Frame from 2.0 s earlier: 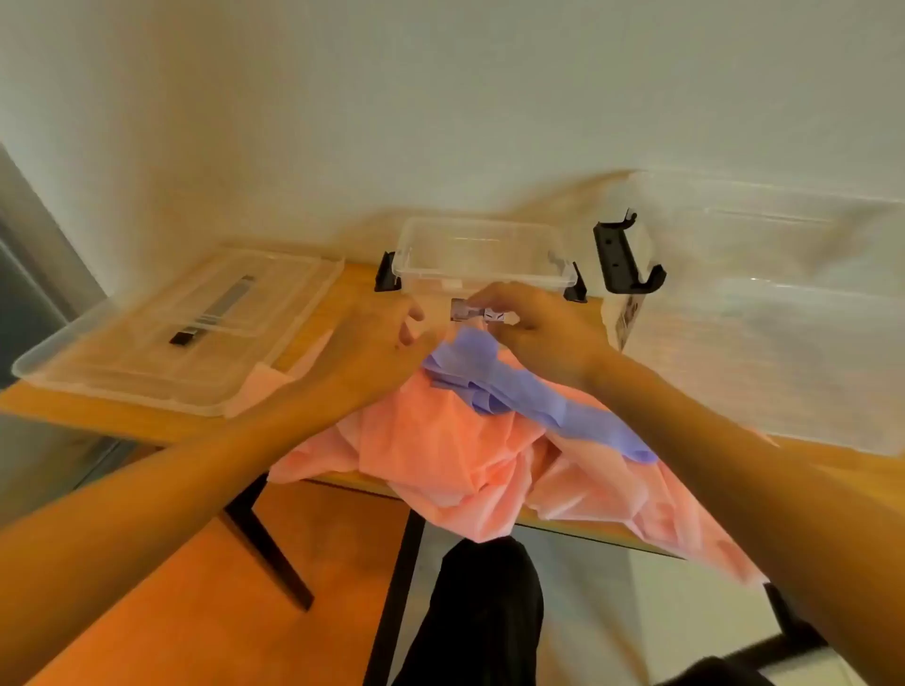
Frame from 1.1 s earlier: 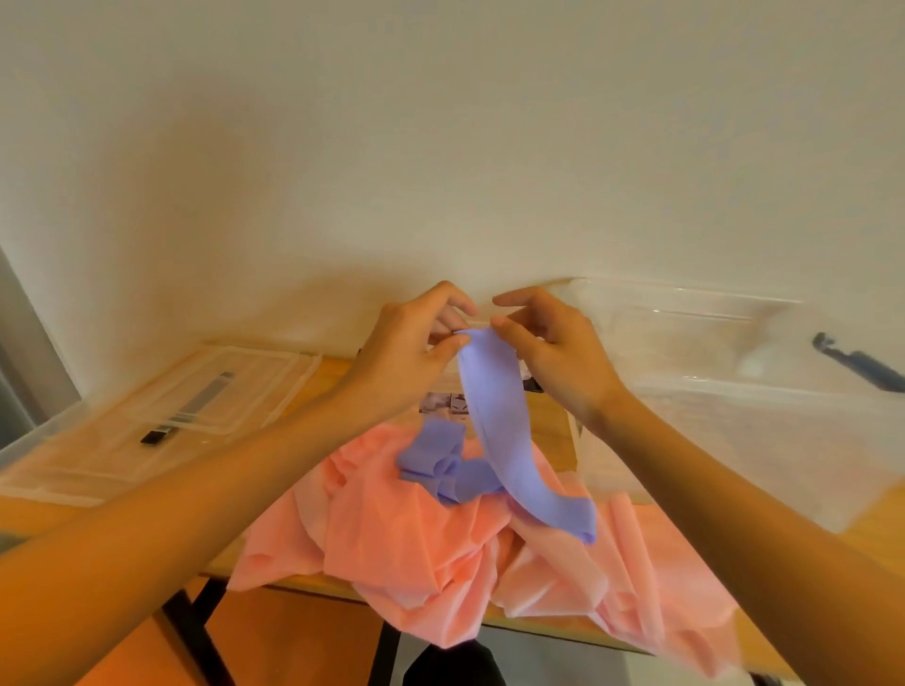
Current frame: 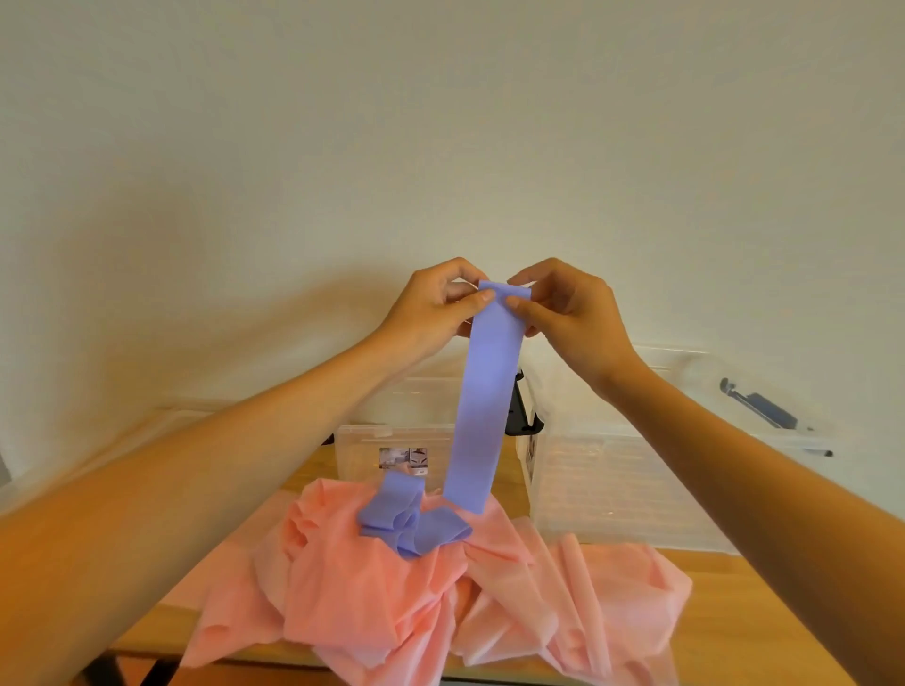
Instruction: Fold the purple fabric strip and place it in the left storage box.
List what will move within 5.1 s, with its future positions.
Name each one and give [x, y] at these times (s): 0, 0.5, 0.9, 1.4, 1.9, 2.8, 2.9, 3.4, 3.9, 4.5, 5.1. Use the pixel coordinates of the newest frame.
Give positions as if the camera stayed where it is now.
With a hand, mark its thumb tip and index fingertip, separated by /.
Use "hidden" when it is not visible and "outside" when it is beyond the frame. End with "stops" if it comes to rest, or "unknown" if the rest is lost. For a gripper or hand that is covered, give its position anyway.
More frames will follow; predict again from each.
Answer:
purple fabric strip: [485, 396] [509, 407] [502, 396] [491, 412] [509, 400] [496, 401] [493, 404] [505, 404] [510, 403] [492, 394] [486, 395]
left hand: [485, 294]/[486, 296] [499, 290]/[503, 289] [505, 291]/[507, 289] [494, 300]/[495, 291] [496, 308]/[494, 296] [502, 305]/[500, 298] [505, 309]/[501, 300] [505, 308]/[501, 301] [503, 306]/[498, 301] [492, 310]/[493, 296] [490, 306]/[485, 298]
right hand: [513, 296]/[514, 289] [522, 291]/[520, 296] [526, 297]/[523, 300] [523, 302]/[523, 300] [521, 298]/[523, 300] [520, 309]/[526, 305] [523, 303]/[526, 306] [523, 314]/[528, 306] [521, 311]/[522, 308] [513, 307]/[518, 302] [513, 312]/[515, 304]

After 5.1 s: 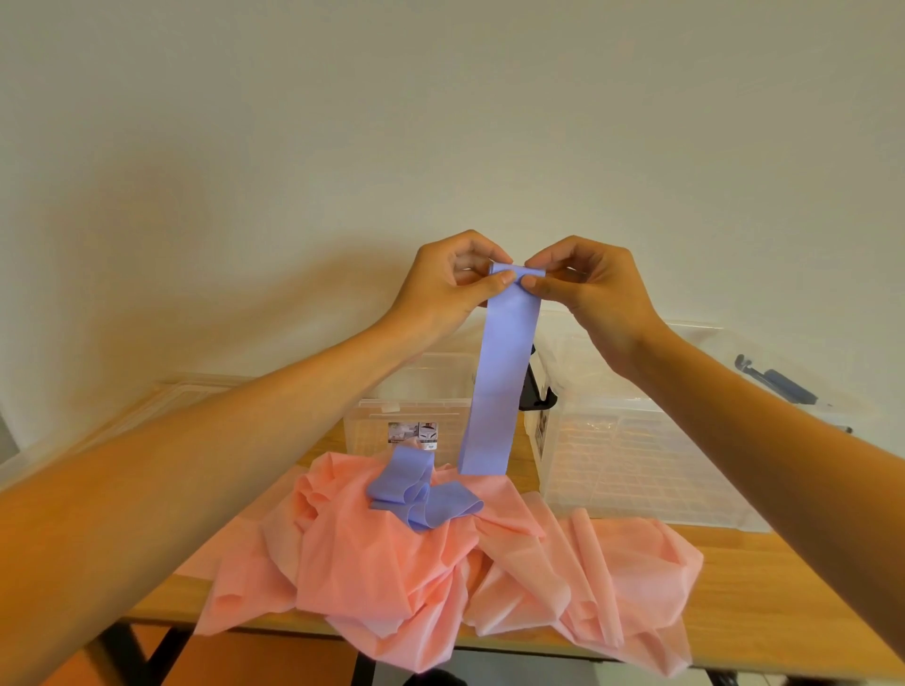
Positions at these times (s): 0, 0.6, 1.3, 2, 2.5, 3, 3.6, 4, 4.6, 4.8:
purple fabric strip: [501, 368] [510, 361] [505, 352] [499, 346] [503, 334] [504, 335] stops
right hand: [530, 282]/[532, 273] [524, 279]/[527, 274] [521, 279]/[525, 272] [524, 273]/[526, 260] [525, 278]/[526, 262] [529, 276]/[528, 264] [529, 270]/[530, 265] [535, 273]/[556, 265] [532, 272]/[541, 258] [533, 278]/[535, 262]

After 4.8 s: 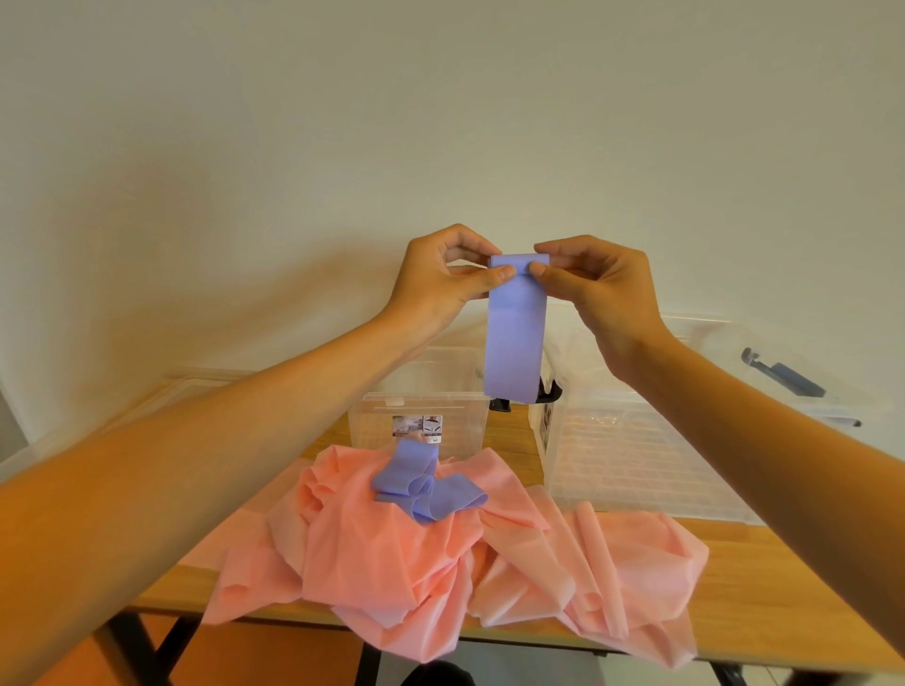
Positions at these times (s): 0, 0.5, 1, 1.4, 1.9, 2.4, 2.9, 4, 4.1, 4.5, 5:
purple fabric strip: [515, 327] [529, 326] [512, 324] [515, 313] [516, 311] [523, 306] [517, 303] [517, 290] stops

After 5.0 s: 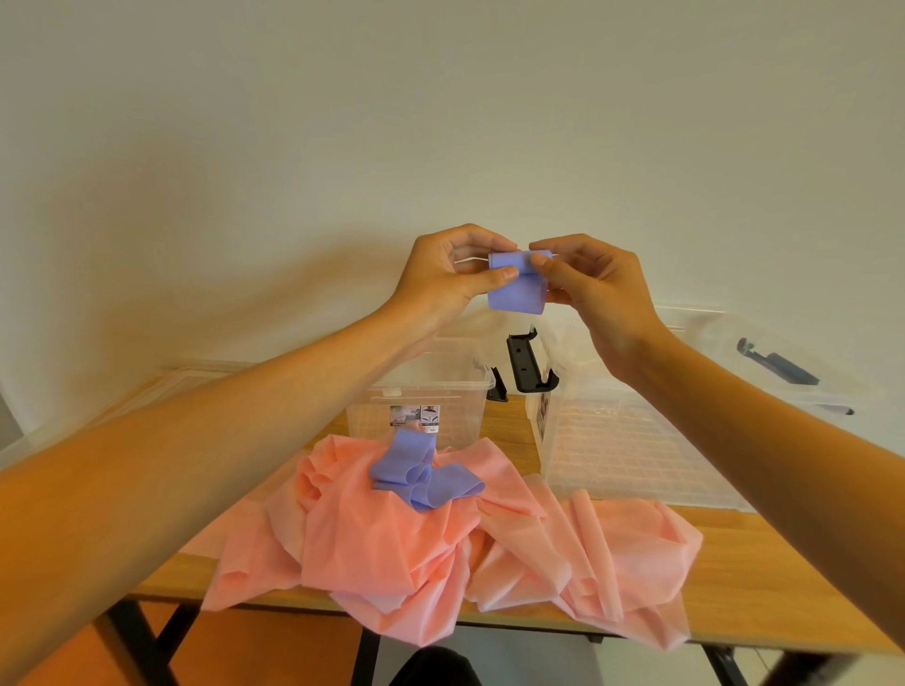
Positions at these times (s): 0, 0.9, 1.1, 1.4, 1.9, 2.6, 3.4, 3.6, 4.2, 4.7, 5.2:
purple fabric strip: [519, 280] [522, 278] [522, 276] [523, 271] [521, 274] [505, 278] [447, 286] [442, 299] [441, 331] [437, 352] [444, 368]
left hand: [509, 273]/[507, 253] [511, 270]/[511, 264] [513, 274]/[509, 262] [513, 288]/[509, 265] [505, 279]/[504, 269] [496, 292]/[491, 278] [440, 298]/[442, 283] [434, 308]/[437, 294] [436, 342]/[439, 329] [431, 358]/[430, 351] [436, 374]/[432, 366]
right hand: [542, 257]/[533, 253] [546, 264]/[542, 260] [541, 271]/[541, 259] [531, 279]/[534, 265] [531, 275]/[533, 263] [513, 283]/[514, 269] [455, 293]/[457, 276] [445, 320]/[447, 281] [450, 322]/[473, 300] [437, 356]/[458, 321] [450, 360]/[455, 337]

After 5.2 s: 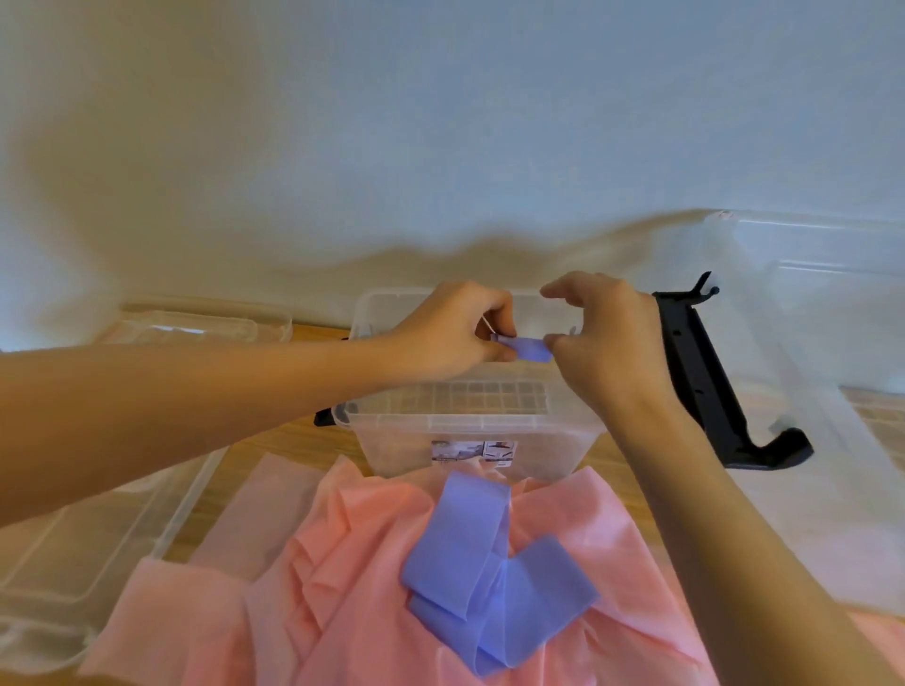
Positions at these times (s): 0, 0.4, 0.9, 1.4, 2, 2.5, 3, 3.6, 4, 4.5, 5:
purple fabric strip: [525, 349] [529, 370] [528, 379] [538, 380] [526, 377] [516, 377] stops
left hand: [509, 355]/[503, 345] [518, 377]/[509, 368] [508, 374]/[512, 371] [525, 384]/[524, 385] [523, 366]/[499, 371] [482, 375]/[499, 359] [486, 360]/[498, 354] [507, 324]/[493, 332] [479, 431]/[465, 374] [444, 602]/[444, 537] [438, 547]/[451, 542]
right hand: [537, 339]/[546, 291] [538, 366]/[569, 288] [531, 379]/[563, 298] [531, 381]/[560, 298] [531, 376]/[558, 296] [538, 379]/[556, 299] [532, 368]/[558, 296] [517, 339]/[528, 307] [514, 427]/[527, 355] [512, 558]/[489, 519] [484, 551]/[469, 527]

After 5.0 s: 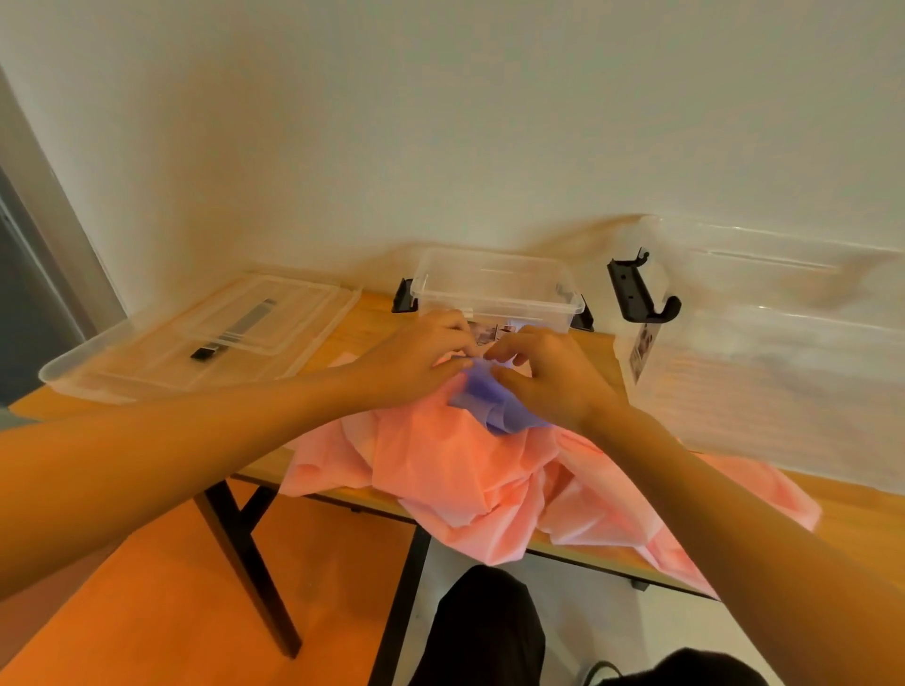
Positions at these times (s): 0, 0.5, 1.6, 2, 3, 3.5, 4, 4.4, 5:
purple fabric strip: [493, 400] [530, 331] [632, 254] [634, 277] [604, 293] [606, 278] [614, 296] [591, 282] [604, 290]
left hand: [468, 360]/[475, 364] [530, 226]/[537, 236] [661, 49]/[656, 67] [664, 65]/[662, 66] [660, 115]/[672, 97] [641, 128]/[645, 110] [641, 150]/[644, 114] [632, 125]/[636, 111] [651, 108]/[653, 101]
right hand: [495, 366]/[487, 360] [548, 229]/[552, 231] [707, 56]/[711, 61] [715, 65]/[728, 70] [710, 114]/[711, 126] [673, 125]/[688, 106] [674, 126]/[675, 115] [665, 123]/[663, 119] [680, 126]/[675, 122]

